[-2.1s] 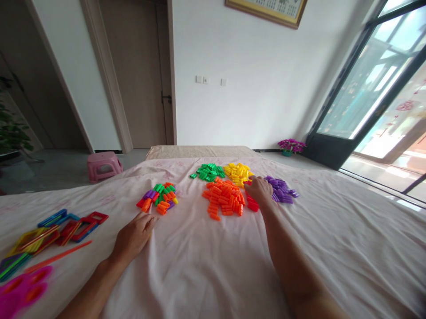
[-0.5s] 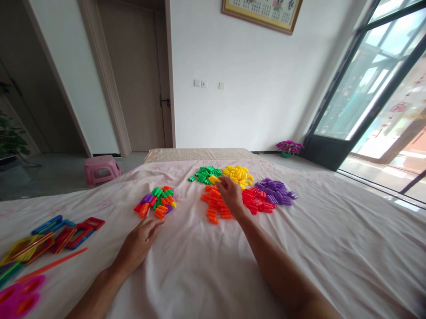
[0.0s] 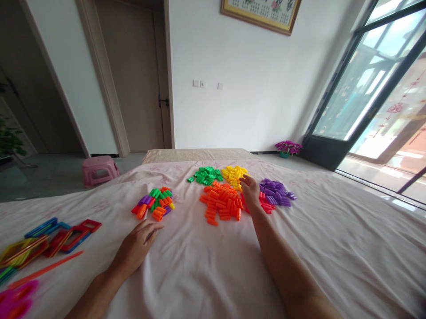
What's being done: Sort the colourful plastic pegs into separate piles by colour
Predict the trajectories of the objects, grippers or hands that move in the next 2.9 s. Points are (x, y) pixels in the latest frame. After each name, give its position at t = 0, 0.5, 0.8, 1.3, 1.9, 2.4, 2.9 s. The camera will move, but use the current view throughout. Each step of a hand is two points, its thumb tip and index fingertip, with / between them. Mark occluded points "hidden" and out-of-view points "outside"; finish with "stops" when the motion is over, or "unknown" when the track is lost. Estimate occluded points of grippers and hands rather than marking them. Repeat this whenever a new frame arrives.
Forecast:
orange plastic peg block: (142, 212) (141, 212) (143, 210) (165, 222) (180, 226) hidden hidden
orange plastic peg block: (158, 214) (158, 214) (158, 214) (158, 214) (158, 214) (158, 214) (167, 234)
left hand: (157, 231)/(163, 227) (141, 220)/(143, 211) (144, 222)/(150, 213) (159, 226)/(159, 224) (165, 229)/(167, 225) (156, 226)/(160, 213) (164, 233)/(170, 216)
right hand: (242, 182)/(242, 175) (196, 215)/(183, 214) (190, 227)/(179, 229) (183, 221)/(178, 212) (179, 220)/(178, 220) (217, 192)/(215, 194) (176, 233)/(176, 220)

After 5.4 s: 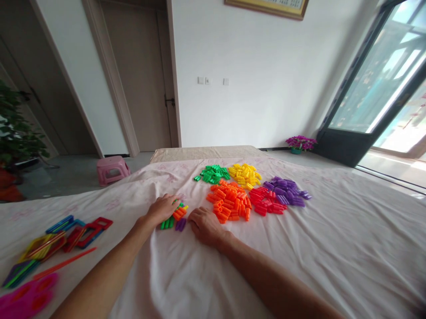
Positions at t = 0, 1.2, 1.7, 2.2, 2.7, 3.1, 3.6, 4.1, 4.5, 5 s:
orange plastic peg block: (179, 214) (186, 219) hidden hidden hidden hidden hidden hidden hidden hidden
green plastic peg block: hidden hidden (177, 216) (177, 216) (176, 215) (193, 193) (200, 179) hidden hidden hidden
green plastic peg block: (164, 210) (164, 210) (164, 210) (164, 210) (164, 210) (164, 210) (164, 210) (163, 212) (171, 203) (191, 179)
left hand: (178, 201)/(181, 200) (176, 220)/(181, 212) (155, 208)/(161, 202) (143, 205)/(149, 206) (144, 207)/(150, 207) (144, 206)/(150, 207) (145, 206)/(150, 206) (146, 206)/(150, 206) (146, 205)/(151, 206) (150, 206)/(156, 206)
right hand: (191, 223)/(189, 224) (188, 226)/(189, 218) (216, 198)/(215, 189) (218, 197)/(214, 193) (174, 218)/(180, 213) (194, 196)/(193, 192) (205, 181)/(199, 178) (167, 213)/(155, 210) (171, 205)/(167, 201) (190, 178)/(192, 177)

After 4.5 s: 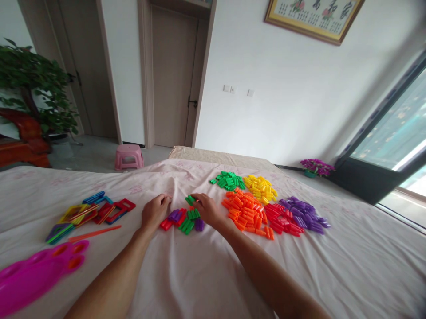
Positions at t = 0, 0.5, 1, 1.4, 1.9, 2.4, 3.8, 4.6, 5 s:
green plastic peg block: (190, 200) (213, 181) hidden hidden hidden hidden hidden hidden hidden
purple plastic peg block: (200, 225) (200, 225) (199, 226) (200, 223) (240, 213) (310, 208) hidden hidden hidden
left hand: (169, 197)/(172, 199) (173, 199)/(176, 200) (173, 199)/(176, 200) (173, 200)/(176, 200) (174, 201)/(176, 201) (173, 201)/(175, 200) (174, 200)/(176, 201) (174, 200)/(176, 200) (178, 201)/(180, 199)
right hand: (193, 203)/(190, 197) (215, 180)/(216, 180) (199, 219)/(200, 215) (199, 232)/(198, 221) (237, 215)/(235, 210) (311, 209)/(313, 201) unknown

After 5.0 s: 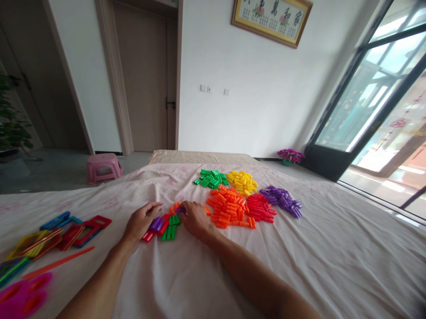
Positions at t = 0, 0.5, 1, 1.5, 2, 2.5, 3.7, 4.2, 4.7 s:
purple plastic peg block: (181, 210) (222, 203) (287, 195) hidden hidden hidden hidden hidden hidden
orange plastic peg block: (177, 206) (177, 206) (177, 206) (177, 206) (177, 207) (186, 206) hidden hidden hidden
small orange plastic peg: (172, 210) (172, 210) (172, 210) (172, 210) (172, 210) (172, 210) (171, 210) (182, 205) hidden
right hand: (182, 213)/(180, 209) (220, 204)/(218, 200) (284, 196)/(285, 191) (219, 208)/(211, 204) (182, 211)/(174, 204) (184, 210)/(184, 200) (171, 217)/(168, 215) (183, 207)/(182, 214) (206, 193)/(204, 200)

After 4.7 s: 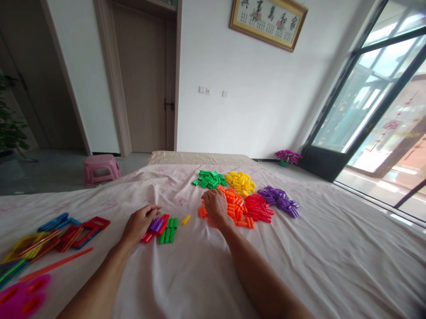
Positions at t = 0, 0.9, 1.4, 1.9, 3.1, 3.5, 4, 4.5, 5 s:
small yellow plastic peg: (186, 220) (216, 191) (229, 179) hidden hidden hidden hidden hidden hidden
green plastic peg block: (172, 222) (172, 222) (172, 222) (172, 222) (182, 224) (188, 221) hidden hidden hidden
right hand: (205, 194)/(203, 201) (182, 217)/(184, 214) (229, 181)/(229, 179) (221, 191)/(216, 186) (176, 233)/(179, 221) (185, 214)/(186, 210) (185, 215)/(183, 208) (170, 244)/(167, 225) (171, 244)/(164, 227)

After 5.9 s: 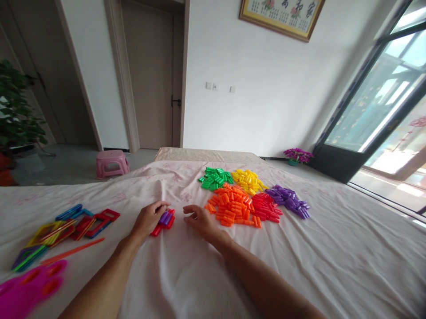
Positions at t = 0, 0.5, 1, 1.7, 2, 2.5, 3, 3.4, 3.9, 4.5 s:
purple plastic peg block: (166, 218) (171, 220) (178, 214) (186, 207) (186, 206) (187, 207) (187, 207) (188, 208) (190, 204) (228, 181)
bunch of red plastic pegs: (163, 225) (165, 229) (170, 226) (179, 219) stops
left hand: (166, 206)/(170, 205) (171, 206)/(175, 206) (173, 203)/(179, 203) (183, 221)/(184, 208) stops
right hand: (186, 220)/(183, 210) (173, 232)/(175, 214) (180, 224)/(179, 213) (188, 215)/(188, 204) (189, 216)/(189, 204) (189, 217)/(188, 205) (190, 218)/(189, 205) (189, 219)/(188, 206) (192, 212)/(192, 200) (226, 186)/(227, 180)

